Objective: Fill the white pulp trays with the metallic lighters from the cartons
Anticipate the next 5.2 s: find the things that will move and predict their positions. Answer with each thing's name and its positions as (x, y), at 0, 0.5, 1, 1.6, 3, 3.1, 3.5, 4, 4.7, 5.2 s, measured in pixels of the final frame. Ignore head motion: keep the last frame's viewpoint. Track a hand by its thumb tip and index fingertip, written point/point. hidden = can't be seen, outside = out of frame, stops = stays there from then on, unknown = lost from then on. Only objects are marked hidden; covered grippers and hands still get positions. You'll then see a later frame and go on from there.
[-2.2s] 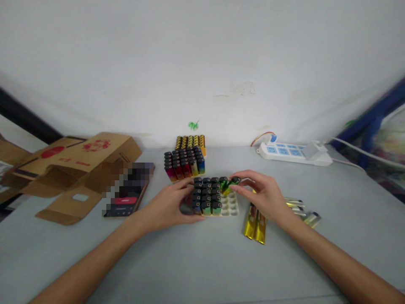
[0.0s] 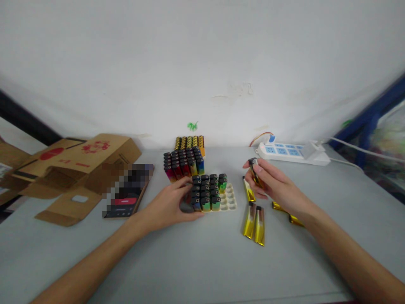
gold metallic lighter: (255, 171) (255, 174) (248, 168) (228, 187) (223, 188) stops
gold metallic lighter: (296, 202) (296, 202) (296, 202) (296, 202) (296, 202) (293, 197) (282, 178) (258, 172) (255, 169) (259, 172)
right hand: (252, 166)/(243, 172) (245, 176)/(259, 190) (245, 172)/(242, 172) (229, 190)/(226, 184) (274, 186)/(283, 187) unknown

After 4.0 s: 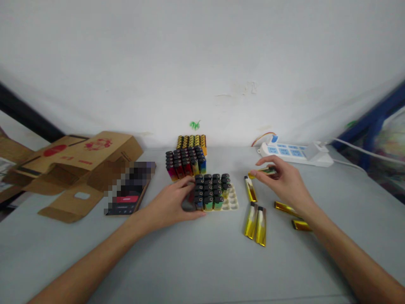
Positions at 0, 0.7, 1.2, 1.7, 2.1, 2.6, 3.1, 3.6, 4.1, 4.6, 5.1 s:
gold metallic lighter: (250, 189) (250, 189) (250, 189) (250, 189) (250, 189) (250, 189) (250, 189) (251, 189) (254, 176) (260, 169) (263, 171)
gold metallic lighter: (263, 172) (259, 169) (263, 172) (258, 164) (234, 191) (231, 195) (229, 193) stops
right hand: (251, 171)/(255, 167) (250, 171)/(256, 182) (254, 174)/(267, 186) (252, 169)/(250, 171) (236, 191)/(234, 185) (234, 200)/(233, 193) (228, 198)/(231, 195) (247, 183)/(252, 182) (251, 179)/(248, 177) (251, 170)/(261, 186) (254, 172)/(267, 187)

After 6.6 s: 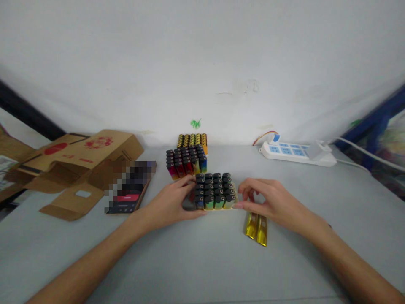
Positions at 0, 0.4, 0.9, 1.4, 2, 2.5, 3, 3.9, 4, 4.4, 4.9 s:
gold metallic lighter: (252, 223) (252, 223) (253, 205) (248, 185) (256, 177) (268, 171) (255, 166) (261, 174) (260, 172) (245, 180) (236, 183)
right hand: (234, 206)/(240, 198) (250, 218)/(260, 199) (251, 219)/(248, 195) (246, 200)/(238, 182) (251, 170)/(244, 172) (256, 170)/(271, 186) (252, 169)/(246, 171) (250, 175)/(262, 189) (249, 173)/(255, 184) (242, 179)/(238, 174) (237, 187)/(230, 182)

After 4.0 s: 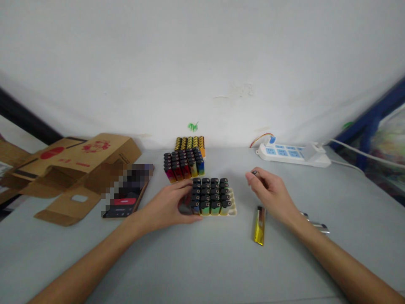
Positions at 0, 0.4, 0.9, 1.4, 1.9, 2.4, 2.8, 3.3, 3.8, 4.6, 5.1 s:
gold metallic lighter: (256, 174) (241, 182) (232, 186) stops
gold metallic lighter: (259, 225) (259, 225) (259, 225) (259, 225) (261, 217) (266, 186) (265, 171) (264, 172) (265, 173) (261, 174) (238, 186)
right hand: (245, 175)/(252, 186) (239, 181)/(235, 176) (235, 189)/(228, 184) (247, 190)/(256, 187) (244, 203)/(245, 198) (257, 166)/(256, 180) (256, 165)/(262, 183) (252, 169)/(269, 191) (254, 172)/(270, 191) (248, 174)/(261, 190) (239, 183)/(236, 180)

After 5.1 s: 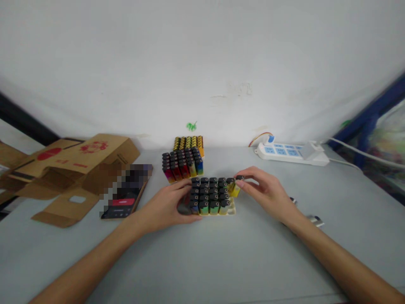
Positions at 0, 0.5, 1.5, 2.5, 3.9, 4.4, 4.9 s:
gold metallic lighter: (293, 201) (293, 201) (293, 201) (247, 184) (241, 184) stops
gold metallic lighter: (315, 221) (315, 221) (315, 221) (315, 221) (260, 175) (258, 176) (245, 188)
right hand: (237, 183)/(234, 179) (236, 187)/(237, 182) (301, 201)/(311, 196) (257, 184)/(255, 183) (250, 175)/(262, 191) (246, 176)/(254, 192) (241, 182)/(238, 182)

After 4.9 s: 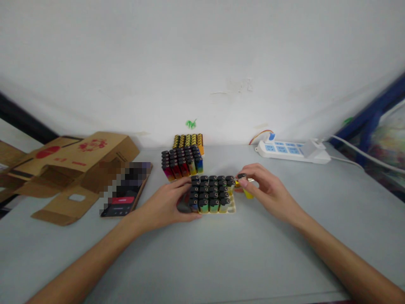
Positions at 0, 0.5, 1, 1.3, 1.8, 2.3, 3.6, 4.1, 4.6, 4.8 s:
gold metallic lighter: (237, 182) (237, 182) (237, 182) (237, 182) (248, 183) (248, 184) (256, 171) (263, 174) (256, 173) (248, 177)
gold metallic lighter: (245, 186) (236, 188) (236, 192) stops
right hand: (241, 180)/(238, 180) (236, 192)/(240, 185) (236, 195)/(237, 185) (240, 186)/(242, 184) (252, 184)/(256, 184) (246, 187)/(245, 183) (256, 160)/(248, 172) (258, 167)/(266, 184) (257, 160)/(244, 168) (246, 173)/(245, 172)

